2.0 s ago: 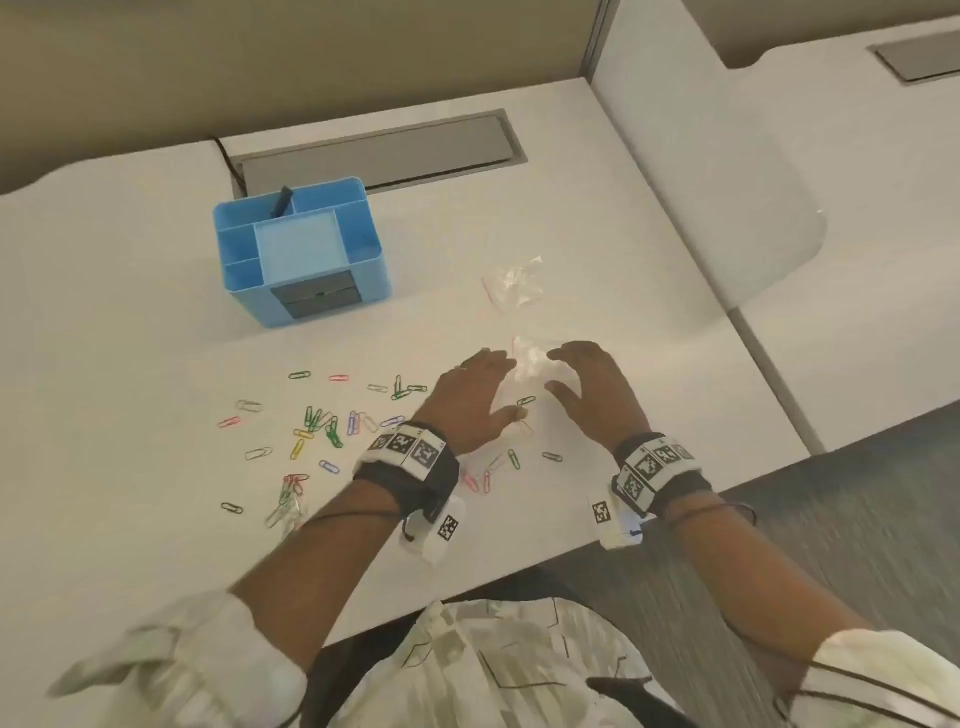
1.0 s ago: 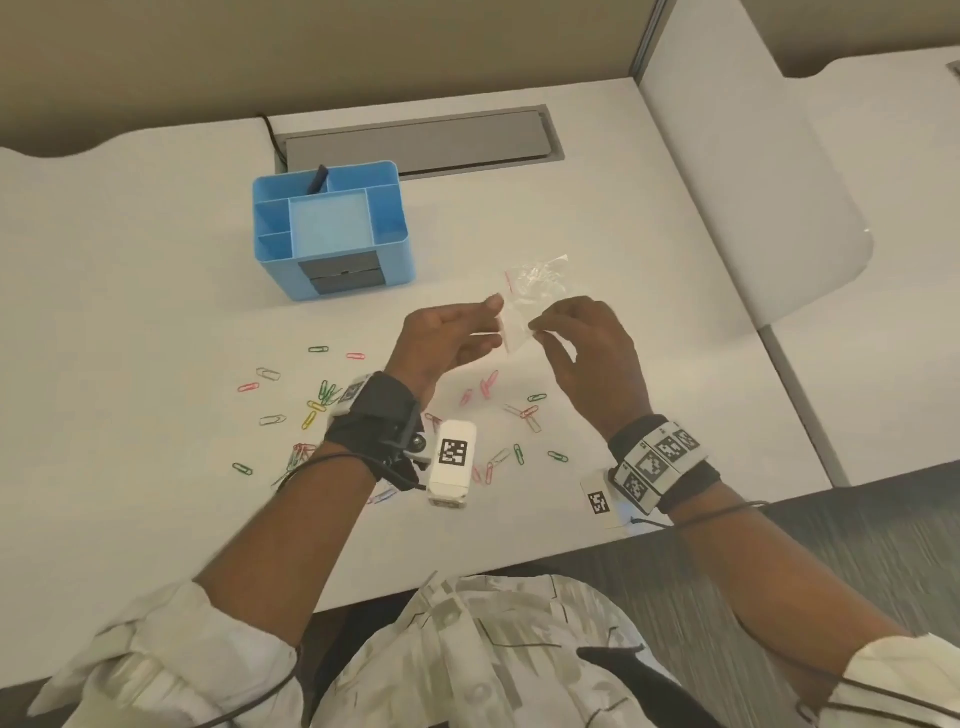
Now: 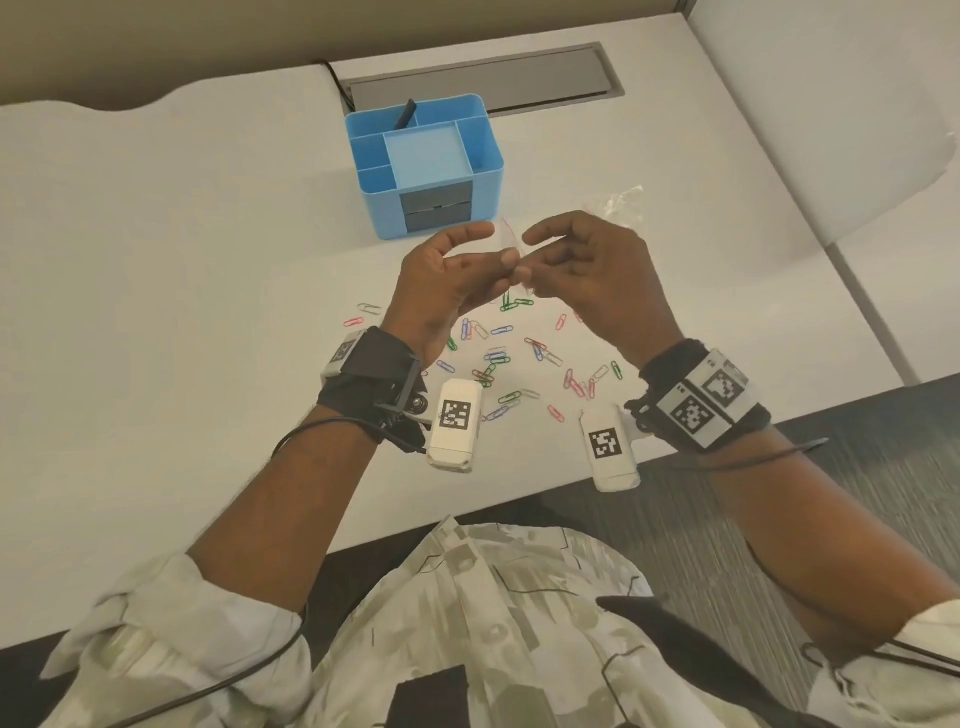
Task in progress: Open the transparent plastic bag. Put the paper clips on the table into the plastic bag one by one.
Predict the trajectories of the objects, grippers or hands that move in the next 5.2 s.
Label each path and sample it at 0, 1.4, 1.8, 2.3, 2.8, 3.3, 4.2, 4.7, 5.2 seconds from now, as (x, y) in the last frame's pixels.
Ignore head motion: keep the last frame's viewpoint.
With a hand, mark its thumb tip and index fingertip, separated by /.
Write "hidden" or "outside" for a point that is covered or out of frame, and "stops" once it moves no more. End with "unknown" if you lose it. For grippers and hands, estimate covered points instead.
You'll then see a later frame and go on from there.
small clear zip bag: (511, 251) (465, 297) (445, 320) (443, 331) (455, 328) (490, 327) (440, 319) (366, 340) (341, 359)
small bunch of paper clips: hidden hidden hidden hidden (541, 313) (493, 296) hidden hidden hidden
left hand: (509, 254)/(492, 231) (453, 297)/(443, 287) (430, 315)/(426, 306) (427, 326)/(425, 316) (438, 326)/(439, 315) (473, 317)/(479, 309) (421, 315)/(422, 298) (347, 336)/(347, 321) (322, 357)/(321, 342)
right hand: (523, 268)/(532, 243) (630, 389)/(647, 365) (568, 331)/(575, 313) (521, 359)/(516, 334) (538, 318)/(529, 307) (499, 304)/(494, 284) (568, 324)/(557, 316) (449, 334)/(472, 296) (413, 375)/(405, 366)

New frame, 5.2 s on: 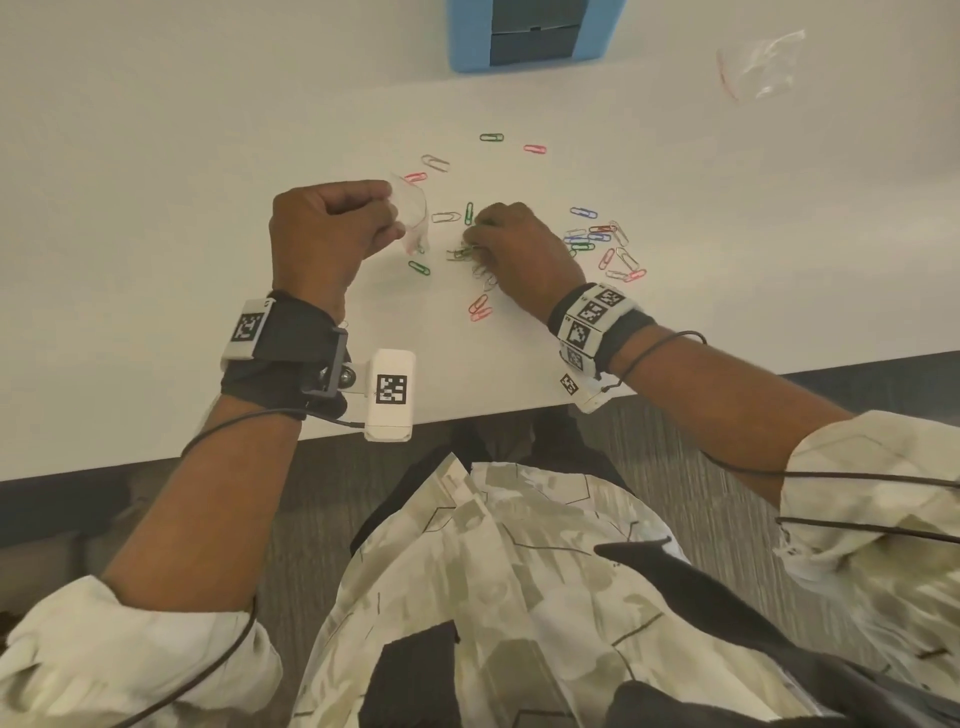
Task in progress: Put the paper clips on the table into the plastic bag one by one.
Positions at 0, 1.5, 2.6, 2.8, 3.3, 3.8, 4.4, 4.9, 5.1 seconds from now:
small clear zip bag: (410, 215) (510, 198) (454, 215) (457, 217) (482, 210) (512, 220) (526, 215) (486, 219) (458, 223)
small bunch of paper clips: (470, 246) (515, 169) hidden hidden hidden hidden hidden hidden hidden
silver paper clip: hidden hidden hidden hidden (532, 206) (504, 164) hidden hidden hidden
left hand: (387, 209)/(385, 191) (492, 180)/(499, 160) (434, 212)/(434, 191) (440, 213)/(438, 192) (462, 210)/(463, 189) (495, 203)/(501, 186) (510, 191)/(517, 178) (459, 207)/(471, 189) (434, 214)/(441, 196)
right hand: (482, 251)/(472, 239) (533, 166)/(519, 139) (538, 270)/(531, 235) (569, 281)/(539, 261) (551, 208)/(543, 201) (530, 176)/(515, 157) (561, 175)/(538, 174) (589, 310)/(607, 279) (558, 302)/(573, 275)

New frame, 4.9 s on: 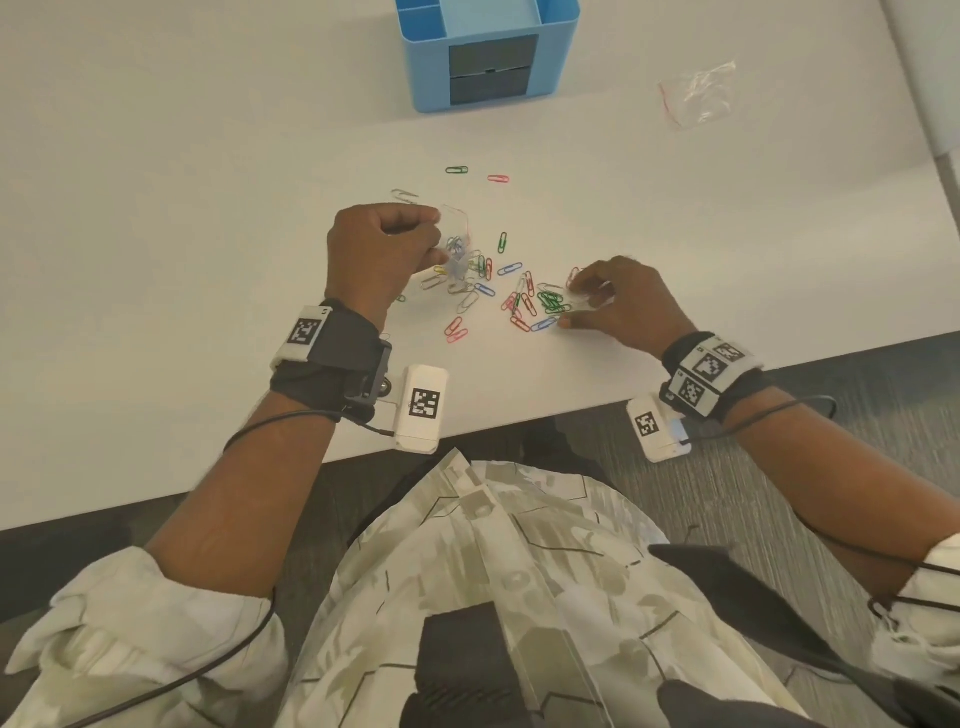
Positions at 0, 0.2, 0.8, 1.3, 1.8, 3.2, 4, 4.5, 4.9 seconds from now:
small clear zip bag: (454, 246) (428, 251) (417, 262) (434, 260) (471, 250) (295, 233) (284, 267) (334, 267) (394, 253)
small bunch of paper clips: hidden hidden (509, 283) (518, 243) (470, 215) hidden hidden hidden hidden
left hand: (428, 237)/(438, 219) (404, 245)/(411, 227) (394, 261)/(397, 241) (412, 257)/(413, 239) (446, 233)/(452, 216) (269, 232)/(266, 212) (255, 266)/(253, 248) (309, 264)/(308, 245) (367, 250)/(372, 230)
right hand: (560, 326)/(575, 295) (530, 320)/(543, 293) (517, 290)/(511, 280) (519, 253)/(521, 216) (473, 199)/(466, 179) (441, 211)/(429, 200) (426, 304)/(402, 298) (497, 302)/(479, 272) (526, 277)/(510, 271)

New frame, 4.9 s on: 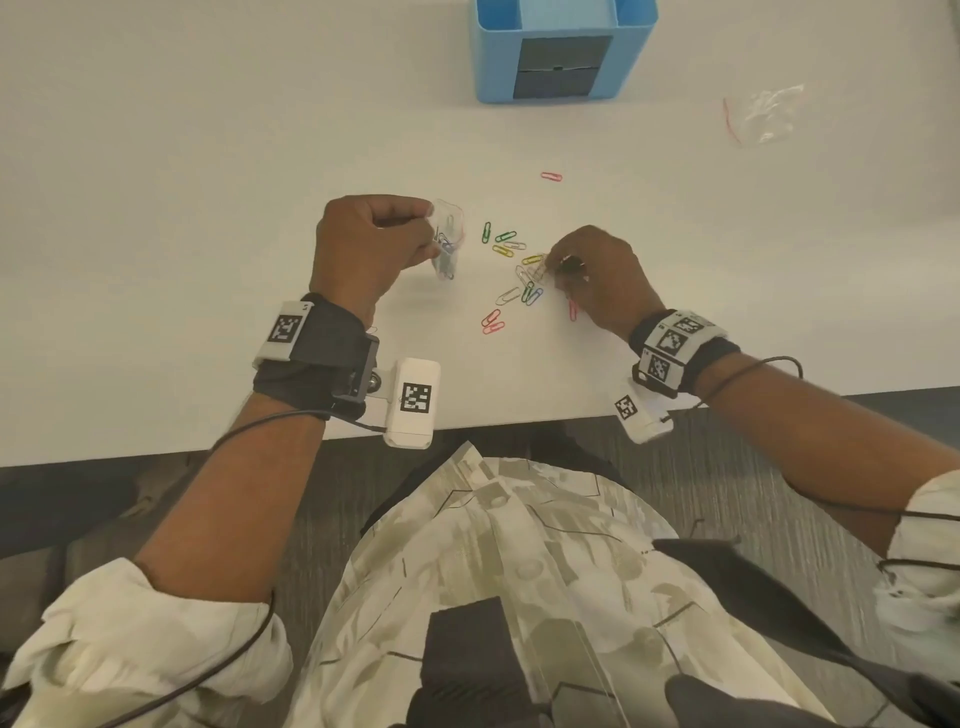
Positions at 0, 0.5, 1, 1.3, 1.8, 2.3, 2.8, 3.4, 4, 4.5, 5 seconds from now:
small clear zip bag: (447, 237) (503, 234) (518, 238) (523, 229) (468, 230) (418, 237) (420, 237) (460, 233) (522, 238) (522, 230) (482, 230)
small bunch of paper clips: (564, 266) (547, 202) (522, 215) hidden hidden hidden hidden hidden hidden hidden hidden
small bunch of paper clips: hidden hidden hidden hidden hidden (578, 283) (565, 271) (550, 256) (530, 186) hidden hidden
left hand: (421, 231)/(428, 212) (477, 227)/(487, 210) (501, 217)/(507, 201) (497, 221)/(505, 204) (444, 222)/(451, 201) (398, 224)/(400, 206) (399, 227)/(401, 209) (436, 223)/(444, 204) (500, 215)/(507, 199) (497, 217)/(505, 200) (454, 220)/(464, 202)
right hand: (569, 277)/(554, 269) (543, 218)/(548, 182) (540, 224)/(530, 184) (565, 197)/(563, 174) (633, 334)/(647, 304) (589, 291)/(585, 270) (574, 301)/(565, 258) (564, 261)/(552, 253) (543, 182)/(528, 152) (557, 173)/(539, 159) (562, 201)/(553, 172)

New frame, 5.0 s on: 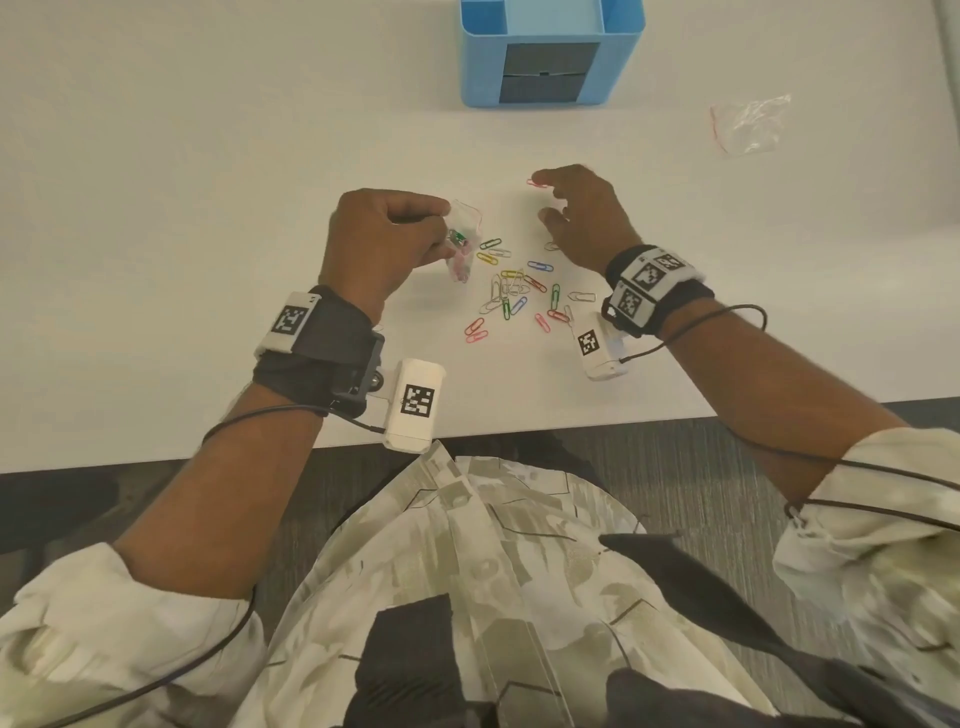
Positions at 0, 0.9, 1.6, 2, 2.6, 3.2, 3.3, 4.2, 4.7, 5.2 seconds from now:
small clear zip bag: (463, 240) (308, 270) (340, 272) (375, 268) (445, 269) (490, 270) (487, 268) (447, 255) (431, 257) (432, 263)
small bunch of paper clips: hidden hidden hidden hidden (516, 266) (497, 229) (503, 229) hidden hidden hidden
left hand: (434, 230)/(445, 212) (277, 265)/(277, 246) (314, 264)/(315, 246) (350, 261)/(353, 243) (416, 262)/(427, 245) (468, 250)/(479, 234) (468, 248)/(477, 232) (422, 245)/(433, 228) (406, 247)/(416, 231) (406, 253)/(416, 236)
right hand: (546, 210)/(538, 180) (448, 276)/(421, 267) (500, 293)/(497, 270) (485, 327)/(470, 300) (515, 263)/(514, 251) (496, 237)/(490, 224) (502, 237)/(493, 220) (515, 362)/(504, 358) (497, 339)/(465, 338) (536, 292)/(533, 254)

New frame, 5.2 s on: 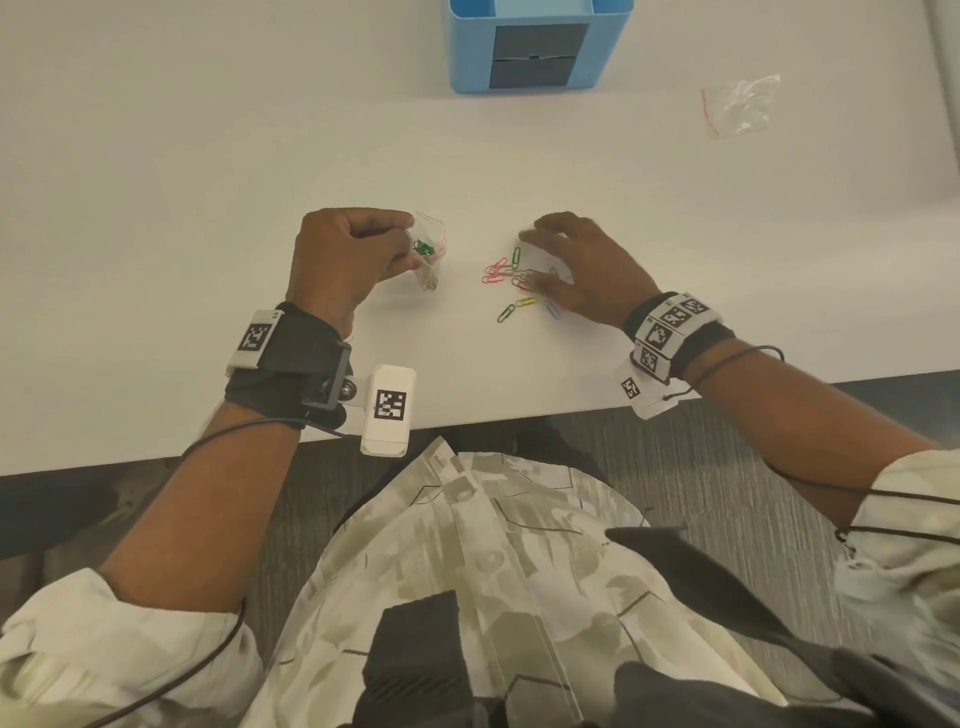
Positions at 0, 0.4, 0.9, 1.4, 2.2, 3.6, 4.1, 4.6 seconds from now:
small clear zip bag: (427, 249) (434, 245) (438, 246) (461, 242) (487, 237) (448, 233) (443, 229) (441, 222)
left hand: (401, 239)/(410, 222) (407, 233)/(415, 217) (413, 235)/(422, 218) (433, 234)/(443, 216) (465, 220)/(473, 200) (422, 224)/(432, 207) (418, 218)/(426, 201) (414, 211)/(422, 194)
right hand: (531, 277)/(528, 239) (521, 295)/(510, 288) (560, 283)/(531, 274) (520, 226)/(517, 209) (489, 176)/(492, 184) (527, 275)/(523, 268) (528, 267)/(511, 238) (536, 262)/(527, 254)

